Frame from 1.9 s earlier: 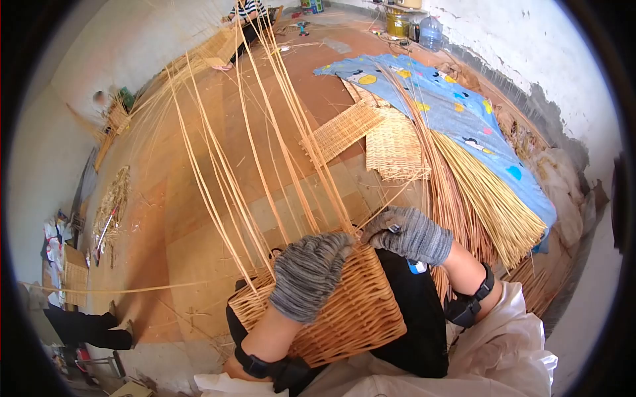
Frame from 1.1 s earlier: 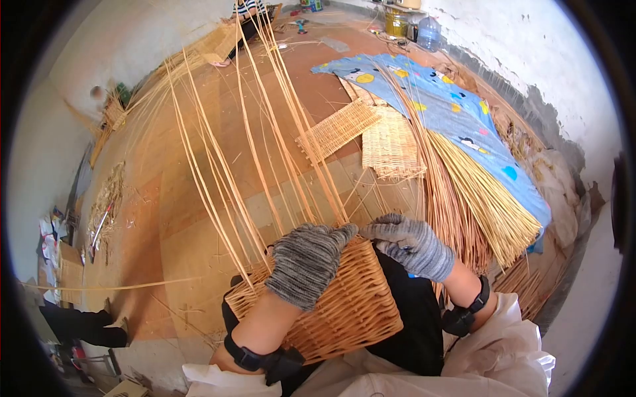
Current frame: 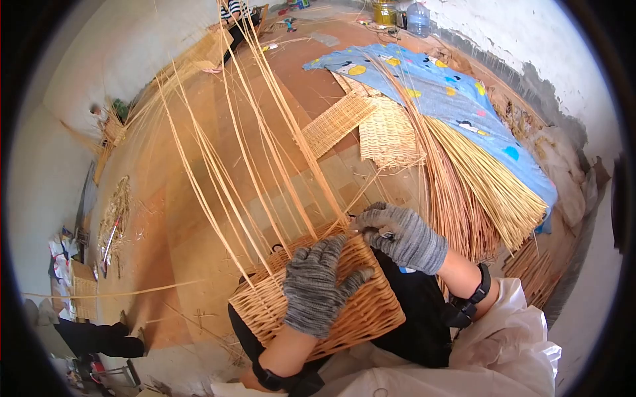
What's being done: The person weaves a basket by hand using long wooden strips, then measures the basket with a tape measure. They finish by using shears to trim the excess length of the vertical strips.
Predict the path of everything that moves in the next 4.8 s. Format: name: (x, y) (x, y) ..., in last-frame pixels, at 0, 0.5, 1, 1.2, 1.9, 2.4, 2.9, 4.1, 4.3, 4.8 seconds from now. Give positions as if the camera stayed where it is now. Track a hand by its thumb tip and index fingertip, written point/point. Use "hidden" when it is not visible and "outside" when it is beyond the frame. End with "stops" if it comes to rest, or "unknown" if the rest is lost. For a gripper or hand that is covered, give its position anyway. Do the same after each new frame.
wicker basket with long upright strips: (320, 295) (292, 319) (312, 307) (308, 309) (312, 305) (313, 295) (309, 301) (322, 286) (333, 279) (342, 277)
blue tape measure: (405, 268) (445, 267) (465, 285) (459, 302) hidden hidden hidden (407, 348) (410, 357) (399, 359)
left hand: (361, 267)/(337, 242) (362, 280)/(330, 262) (228, 321)/(216, 305) (207, 314)/(215, 304) (242, 305)/(230, 298) (242, 298)/(222, 282) (350, 358)/(351, 342) (329, 249)/(319, 222) (344, 235)/(340, 215) (345, 235)/(340, 218)
right hand: (367, 239)/(355, 227) (414, 235)/(411, 231) (416, 278)/(422, 257) (415, 291)/(420, 264) (273, 292)/(266, 279) (319, 249)/(309, 222) (338, 343)/(338, 295) (388, 322)/(381, 329) (396, 323)/(389, 329) (394, 325)/(385, 321)

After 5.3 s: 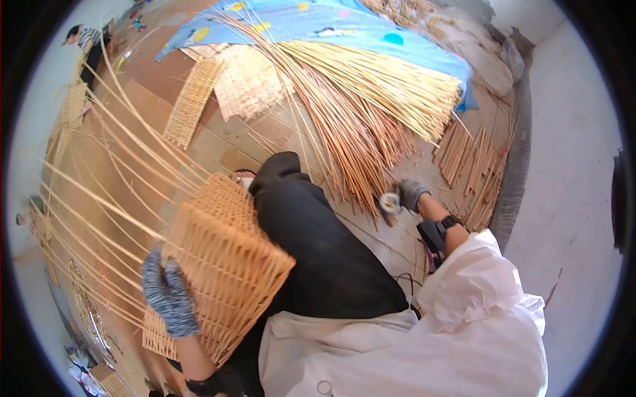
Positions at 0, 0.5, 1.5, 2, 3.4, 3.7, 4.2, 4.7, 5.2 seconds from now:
wicker basket with long upright strips: (217, 263) (236, 261) (185, 298) (189, 291) (174, 308) (162, 313) (179, 299) (175, 305) (183, 300)
blue tape measure: (390, 202) (369, 197) hidden hidden hidden hidden hidden hidden hidden
purple-handled shears: hidden hidden (303, 260) (203, 267) (158, 292) (167, 299) (136, 314) (129, 322) (132, 324)
left hand: (169, 263)/(160, 248) (181, 263)/(152, 247) (153, 231)/(151, 223) (173, 227)/(170, 220) (137, 280)/(133, 273) (126, 311)/(121, 303) (141, 306)/(137, 302) (139, 328)/(135, 321) (143, 325)/(138, 319)
right hand: (396, 169)/(394, 170) (432, 241)/(436, 237) (330, 267)/(313, 211) (254, 277)/(231, 224) (205, 294)/(175, 257) (198, 321)/(197, 280) (146, 308)/(174, 315) (140, 319)/(168, 331) (137, 329)/(157, 331)

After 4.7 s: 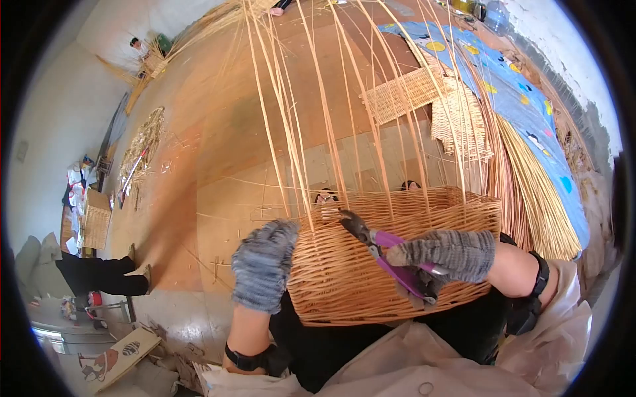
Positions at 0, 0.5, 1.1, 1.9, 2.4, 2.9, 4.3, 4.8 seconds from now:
wicker basket with long upright strips: (386, 258) (389, 259) (407, 253) (417, 244) (419, 243) (417, 243) (406, 247) (426, 255)
purple-handled shears: (376, 243) (343, 242) (505, 235) (493, 232) (485, 231) (496, 228) (497, 225) (547, 230)
left hand: (289, 240)/(292, 230) (290, 240)/(287, 229) (450, 216)/(452, 202) (450, 208)/(441, 204) (449, 207)/(443, 202) (451, 205)/(444, 200) (448, 205)/(442, 200) (503, 242)/(486, 195)
right hand: (392, 252)/(402, 285) (342, 252)/(354, 271) (502, 274)/(520, 229) (496, 269)/(517, 227) (487, 267)/(505, 230) (504, 258)/(491, 255) (502, 242)/(494, 264) (529, 259)/(524, 248)

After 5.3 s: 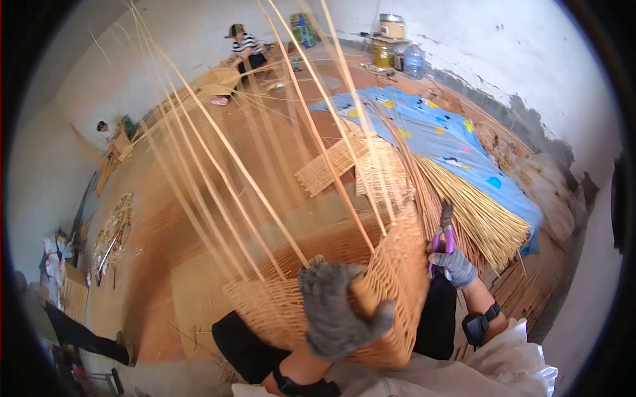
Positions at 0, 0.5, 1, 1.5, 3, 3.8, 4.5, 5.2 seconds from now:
wicker basket with long upright strips: (333, 293) (315, 304) (310, 300) (311, 297) (303, 300) (302, 298) (309, 291) (325, 283)
purple-handled shears: (444, 233) (411, 301) (395, 297) (349, 282) (406, 271) (393, 303) (275, 283) (368, 282)
long thin wicker strip: hidden hidden hidden hidden hidden (390, 189) (390, 189) (426, 173)
left hand: (388, 299)/(358, 273) (238, 301)/(247, 291) (311, 261)/(304, 248) (296, 266)/(295, 261) (356, 271)/(336, 254) (223, 276)/(207, 262) (241, 266)/(240, 261) (359, 232)/(351, 218)
right hand: (431, 258)/(429, 250) (381, 326)/(387, 309) (378, 336)/(397, 292) (366, 304)/(378, 261) (395, 297)/(409, 271) (372, 314)/(385, 274) (287, 311)/(297, 281) (376, 311)/(393, 275)

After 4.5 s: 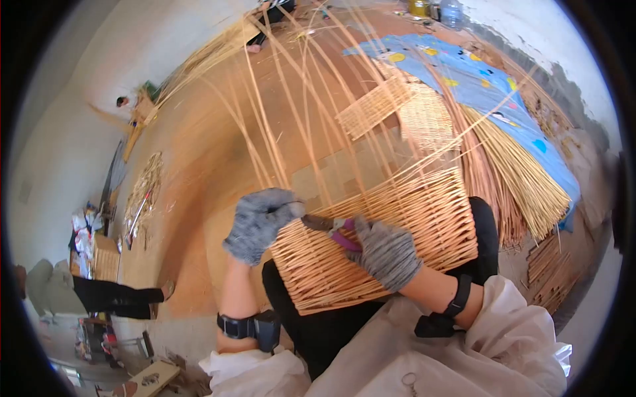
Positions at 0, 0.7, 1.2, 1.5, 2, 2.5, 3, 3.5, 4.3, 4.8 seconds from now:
wicker basket with long upright strips: (373, 238) (387, 229) (389, 230) (386, 232) (386, 232) (386, 232) (380, 233) (387, 233) stops
purple-handled shears: (334, 228) (436, 229) (430, 199) (422, 212) (396, 204) (371, 217) (373, 218) (369, 210) (461, 173) (456, 161)
long thin wicker strip: (472, 127) (500, 115) (490, 96) (461, 77) (418, 67) (375, 67) (374, 118) (383, 99) (496, 131) (499, 127)
left hand: (298, 208)/(297, 203) (426, 173)/(416, 158) (414, 169)/(407, 163) (408, 154)/(404, 154) (407, 148)/(402, 152) (358, 135)/(354, 145) (309, 206)/(306, 209) (307, 207)/(309, 203) (402, 182)/(394, 182) (405, 179)/(396, 175)
right hand: (347, 261)/(359, 226) (442, 263)/(461, 224) (436, 231)/(456, 195) (431, 246)/(446, 215) (406, 238)/(422, 203) (385, 248)/(396, 210) (373, 210)/(379, 241) (366, 218)/(374, 241) (468, 158)/(471, 200) (466, 172)/(473, 189)

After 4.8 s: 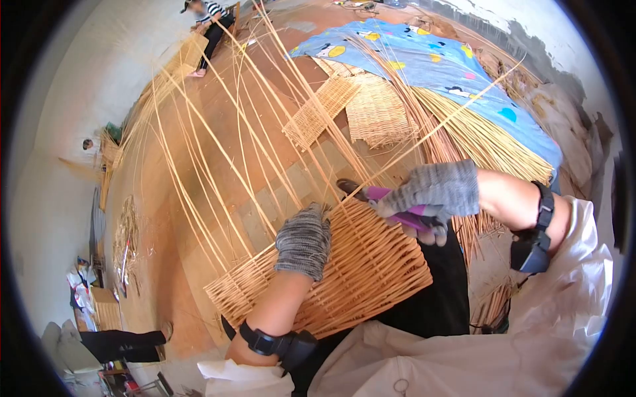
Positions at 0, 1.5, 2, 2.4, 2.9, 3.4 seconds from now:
wicker basket with long upright strips: (320, 273) (310, 284) (299, 294) (309, 304) (310, 293) (304, 304)
purple-handled shears: (372, 198) (459, 240) (457, 181) (393, 289) (378, 288) (349, 254)
long thin wicker strip: (432, 134) (420, 142) (154, 146) (178, 184) (461, 153) (372, 115)
left hand: (326, 217)/(318, 211) (391, 210)/(374, 197) (334, 264)/(309, 241) (237, 295)/(242, 293) (333, 221)/(320, 207) (291, 233)/(287, 232)
right hand: (384, 213)/(402, 226) (438, 272)/(439, 250) (436, 218)/(435, 190) (369, 322)/(376, 291) (373, 332)/(391, 275) (371, 289)/(380, 243)

